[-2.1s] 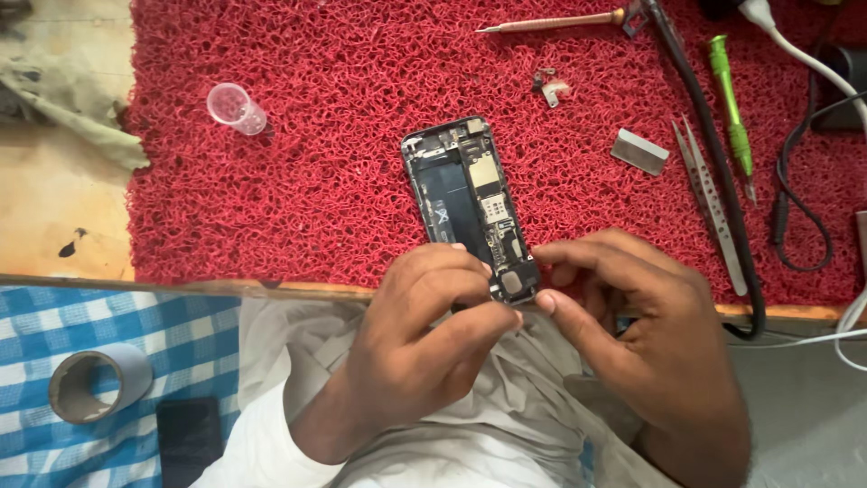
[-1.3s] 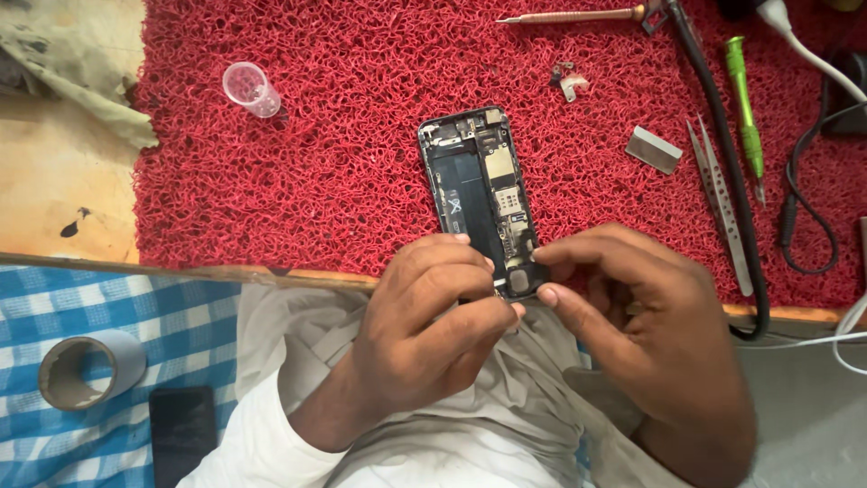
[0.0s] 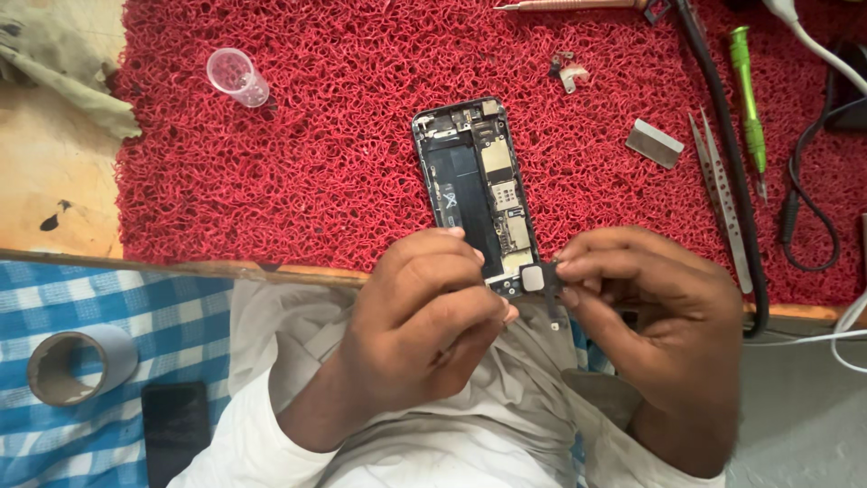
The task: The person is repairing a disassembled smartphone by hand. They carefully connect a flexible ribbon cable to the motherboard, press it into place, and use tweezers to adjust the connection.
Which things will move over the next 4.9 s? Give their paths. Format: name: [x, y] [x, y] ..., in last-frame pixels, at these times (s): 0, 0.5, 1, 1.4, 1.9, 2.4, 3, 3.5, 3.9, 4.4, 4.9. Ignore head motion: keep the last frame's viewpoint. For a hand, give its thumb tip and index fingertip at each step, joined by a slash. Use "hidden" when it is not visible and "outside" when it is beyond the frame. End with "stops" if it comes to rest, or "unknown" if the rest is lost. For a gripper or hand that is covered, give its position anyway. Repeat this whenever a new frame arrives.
small black loudspeaker module: [540, 279] [615, 267] [621, 247] [590, 253] [579, 252] [562, 260] [556, 285] [559, 291] [552, 300] [545, 296] [528, 280]
black charging port ribbon cable: hidden hidden hidden hidden hidden hidden [488, 301] [486, 301] [478, 291] [472, 287] [385, 214]
left hand: [508, 310]/[494, 302] [511, 316]/[495, 295] [505, 312]/[491, 293] [507, 312]/[494, 292] [508, 311]/[496, 295] [508, 312]/[494, 292] [505, 311]/[494, 282] [502, 310]/[499, 276] [486, 304]/[481, 271] [475, 298]/[471, 258] [394, 229]/[380, 180]
right hand: [568, 291]/[567, 267] [640, 268]/[633, 245] [649, 264]/[630, 254] [604, 259]/[605, 237] [602, 259]/[614, 239] [581, 269]/[579, 231] [571, 304]/[582, 281] [576, 316]/[595, 287] [564, 294]/[583, 287] [561, 281]/[571, 277] [526, 297]/[544, 260]

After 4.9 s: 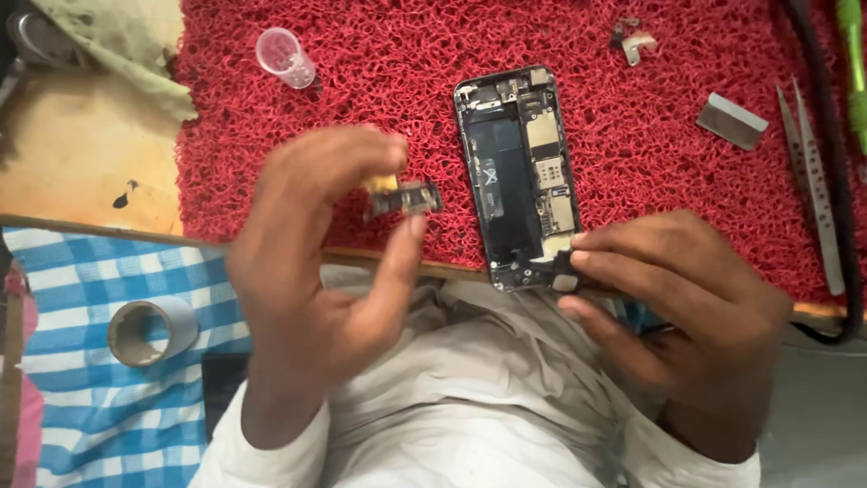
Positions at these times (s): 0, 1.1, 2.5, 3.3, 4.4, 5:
opened smartphone chassis: [519, 179] [514, 180] [509, 178] [506, 166] [503, 160] [503, 156]
small black loudspeaker module: [562, 275] [554, 252] [559, 252] [561, 239] [565, 232] [556, 237]
black charging port ribbon cable: [404, 198] [449, 134] stops
left hand: [414, 215]/[396, 161] [536, 297]/[514, 246] [524, 277]/[517, 245] [495, 292]/[506, 234] [528, 240]/[532, 212] [528, 281]/[527, 244]
right hand: [559, 293]/[582, 254] [563, 277]/[579, 245] [580, 264]/[589, 242] [585, 251]/[590, 235] [560, 256]/[593, 207] [568, 261]/[569, 205]

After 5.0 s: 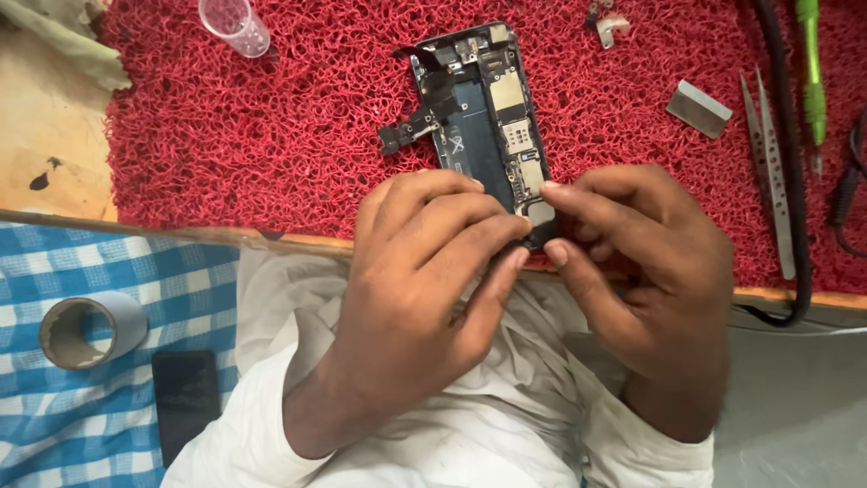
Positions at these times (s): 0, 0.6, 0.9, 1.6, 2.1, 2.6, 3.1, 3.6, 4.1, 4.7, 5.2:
black charging port ribbon cable: [429, 111] [429, 111] [429, 111] [429, 111] [429, 111] [429, 111] [429, 111] [437, 93] [522, 213] [529, 219] [527, 227]
left hand: [515, 264]/[515, 225] [518, 269]/[513, 241] [514, 267]/[513, 250] [504, 269]/[516, 240] [509, 252]/[506, 202] [508, 253]/[515, 199] [505, 267]/[485, 201] [473, 275]/[447, 212] [483, 244]/[467, 199] [483, 251]/[480, 225] [490, 252]/[489, 228]
right hand: [551, 244]/[555, 186] [551, 243]/[553, 211] [539, 241]/[548, 221] [548, 254]/[571, 228] [533, 249]/[544, 221] [534, 251]/[543, 220] [600, 199]/[622, 135] [446, 63]/[435, 18] [567, 194]/[577, 149] [576, 203]/[580, 169] [562, 210]/[561, 184]

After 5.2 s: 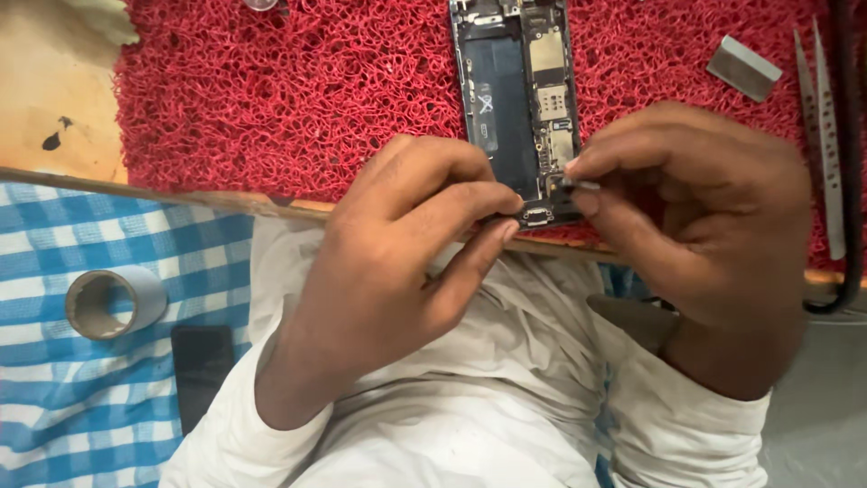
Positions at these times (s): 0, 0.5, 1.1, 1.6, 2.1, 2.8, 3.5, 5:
black charging port ribbon cable: [546, 207] [537, 221] [596, 226] [547, 166] [527, 179] [531, 191] [535, 199] [590, 203]
left hand: [508, 231]/[507, 203] [498, 253]/[509, 187] [577, 274]/[598, 158] [530, 209]/[535, 106] [510, 212]/[500, 93] [499, 208]/[520, 159] [508, 215]/[525, 163] [564, 277]/[531, 140]
right hand: [582, 190]/[582, 161] [552, 227]/[554, 180] [627, 259]/[631, 245] [594, 229]/[610, 115] [600, 203]/[608, 147] [590, 203]/[584, 172] [593, 219]/[577, 172] [615, 193]/[619, 151]

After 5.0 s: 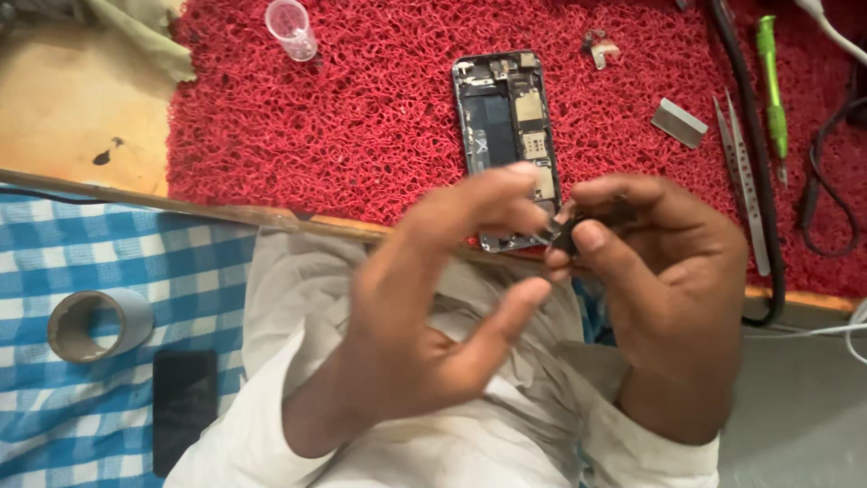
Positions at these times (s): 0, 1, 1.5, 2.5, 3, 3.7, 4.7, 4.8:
black charging port ribbon cable: [562, 235] [529, 225] [529, 224] [525, 203] [519, 205] [517, 196] [484, 183] [488, 188]
left hand: [546, 282]/[523, 177] [498, 260]/[501, 218] [499, 255]/[500, 203] [498, 261]/[492, 214] [502, 257]/[495, 199] [493, 232]/[488, 162] [452, 200]/[478, 160] [459, 196]/[480, 163]
right hand: [581, 225]/[583, 193] [563, 225]/[538, 194] [560, 223]/[541, 193] [551, 192]/[542, 170] [545, 191]/[531, 168] [551, 192]/[542, 151] [547, 258]/[537, 220] [572, 241]/[561, 215]

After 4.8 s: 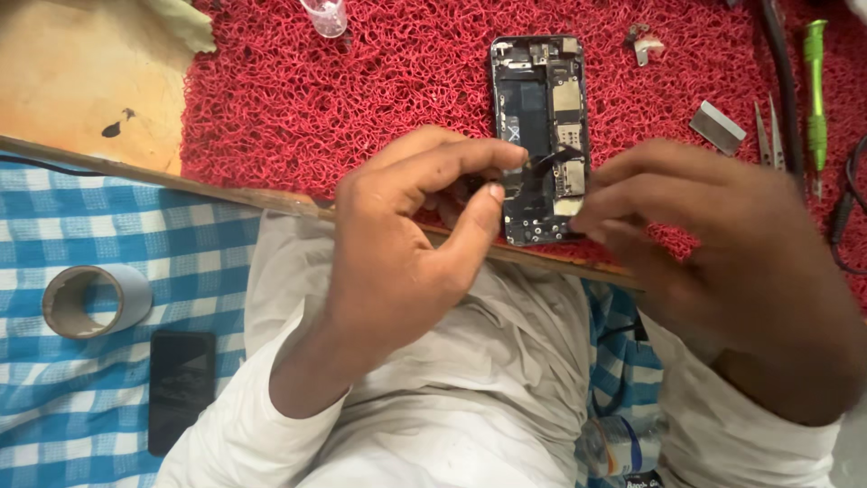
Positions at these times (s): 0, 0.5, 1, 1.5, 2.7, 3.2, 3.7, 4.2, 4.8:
small black loudspeaker module: [584, 219] [629, 176] [638, 131] stops
black charging port ribbon cable: [523, 182] [565, 212] [561, 223] [558, 224] [549, 217] [560, 198] [556, 204] [556, 195] [531, 219]
left hand: [491, 188]/[518, 155] [540, 221]/[568, 199] [528, 253]/[543, 190] [521, 257]/[528, 208] [502, 257]/[516, 214] [517, 242]/[517, 208] [516, 244]/[506, 222] [514, 247]/[505, 225] [518, 250]/[503, 239]
right hand: [600, 241]/[592, 214] [638, 205]/[648, 154] [593, 216]/[581, 183] [589, 215]/[578, 184] [572, 243]/[559, 174] [551, 256]/[544, 218] [540, 243]/[532, 219] [527, 256]/[531, 220] [538, 238]/[537, 211]

